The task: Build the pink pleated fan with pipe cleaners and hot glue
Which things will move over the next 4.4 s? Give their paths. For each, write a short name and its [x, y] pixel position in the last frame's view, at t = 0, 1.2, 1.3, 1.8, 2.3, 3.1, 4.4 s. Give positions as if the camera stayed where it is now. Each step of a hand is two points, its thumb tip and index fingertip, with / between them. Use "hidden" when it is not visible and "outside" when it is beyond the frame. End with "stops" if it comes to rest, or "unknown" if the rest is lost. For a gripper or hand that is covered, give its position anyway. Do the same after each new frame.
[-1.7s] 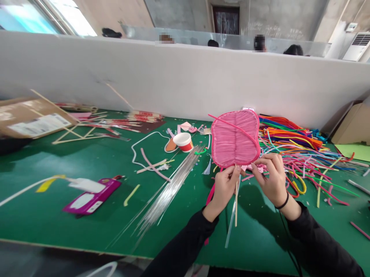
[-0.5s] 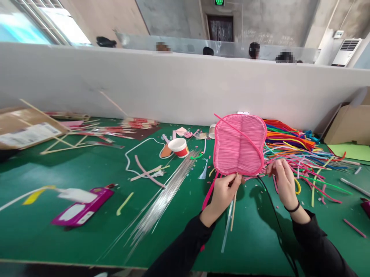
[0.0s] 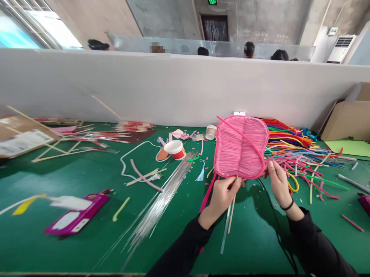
pink pleated fan with pipe cleaner trim: [241, 148] [209, 143] [209, 143] [209, 143] [215, 144] [212, 144] [220, 149]
pink hot glue gun: hidden [239, 166] [238, 165] [248, 159] [244, 168] [248, 167] [265, 167]
left hand: [240, 178]/[241, 189] [190, 155]/[198, 146] [189, 155]/[198, 146] [190, 157]/[197, 150] [192, 156]/[209, 146] [191, 156]/[205, 146] [204, 156]/[210, 151]
right hand: [269, 161]/[265, 172] [247, 174]/[247, 169] [245, 172]/[244, 167] [254, 166]/[253, 157] [250, 177]/[250, 168] [250, 176]/[250, 168] [257, 171]/[258, 178]

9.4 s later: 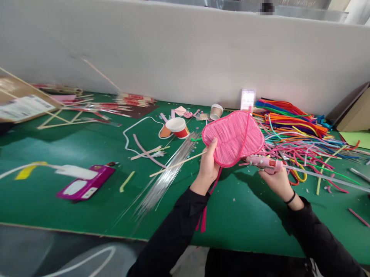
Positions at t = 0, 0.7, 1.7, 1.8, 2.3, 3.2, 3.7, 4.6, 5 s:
pink hot glue gun: [268, 163] [268, 162] [270, 161] [271, 161] [272, 160] [275, 159] [276, 157] [279, 157] [280, 156]
right hand: [261, 171]/[262, 171] [262, 170]/[260, 166] [265, 168]/[265, 168] [265, 168]/[265, 166] [267, 167]/[265, 167] [268, 166]/[267, 166] [269, 165]/[271, 166] [273, 163]/[274, 166] [273, 163]/[276, 165]

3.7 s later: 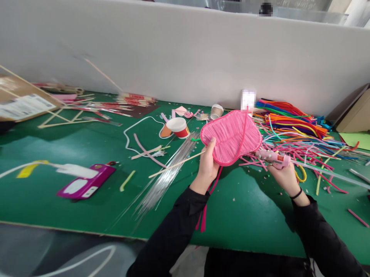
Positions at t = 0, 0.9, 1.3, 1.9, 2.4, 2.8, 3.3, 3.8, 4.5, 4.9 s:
pink hot glue gun: [276, 158] [279, 157] [279, 156] [282, 156] [288, 150] [297, 144] [284, 150] [282, 150] [283, 150] [284, 149]
right hand: [269, 165]/[271, 167] [272, 164]/[273, 166] [273, 163]/[276, 166] [275, 162]/[280, 166] [275, 153]/[277, 161] [282, 150]/[294, 155] [280, 157]/[286, 159] [279, 158]/[282, 158] [281, 158]/[284, 159] [282, 157]/[285, 158]

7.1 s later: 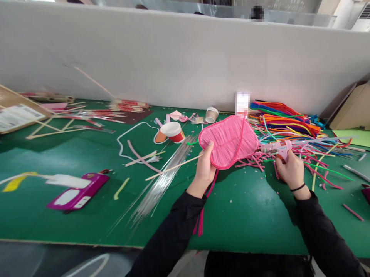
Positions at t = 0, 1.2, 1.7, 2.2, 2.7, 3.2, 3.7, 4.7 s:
pink pleated fan with pipe cleaner trim: [229, 142] [229, 141] [230, 142] [230, 142] [230, 143] [231, 142] [230, 142] [216, 136]
left hand: [212, 141]/[216, 140] [213, 141]/[217, 140] [214, 140]/[217, 141] [214, 141]/[217, 141] [214, 141]/[217, 141] [214, 141]/[218, 142] [214, 141]/[217, 142] [199, 138]/[206, 136]
right hand: [278, 157]/[281, 157] [281, 155]/[284, 157] [282, 153]/[285, 156] [283, 153]/[286, 157] [283, 153]/[287, 157] [283, 153]/[287, 156] [283, 153]/[286, 157] [271, 154]/[283, 158]

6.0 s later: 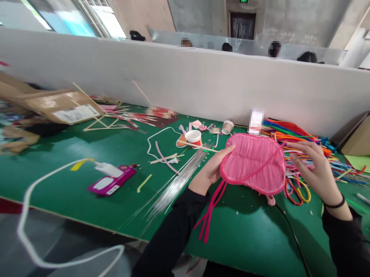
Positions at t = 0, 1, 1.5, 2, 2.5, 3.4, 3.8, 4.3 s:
pink pleated fan with pipe cleaner trim: [253, 163] [255, 147] [255, 141] [255, 136] [254, 132] [257, 135] [259, 137] [263, 140]
left hand: [237, 145]/[241, 149] [242, 131]/[245, 135] [238, 128]/[242, 130] [238, 124]/[242, 125] [235, 122]/[239, 123] [239, 124]/[243, 125] [241, 125]/[245, 127] [242, 129]/[242, 133]
right hand: [291, 157]/[286, 150] [280, 163]/[277, 165] [281, 162]/[278, 165] [283, 159]/[280, 161] [285, 159]/[280, 162] [289, 158]/[281, 159] [290, 157]/[283, 160] [289, 157]/[285, 160]

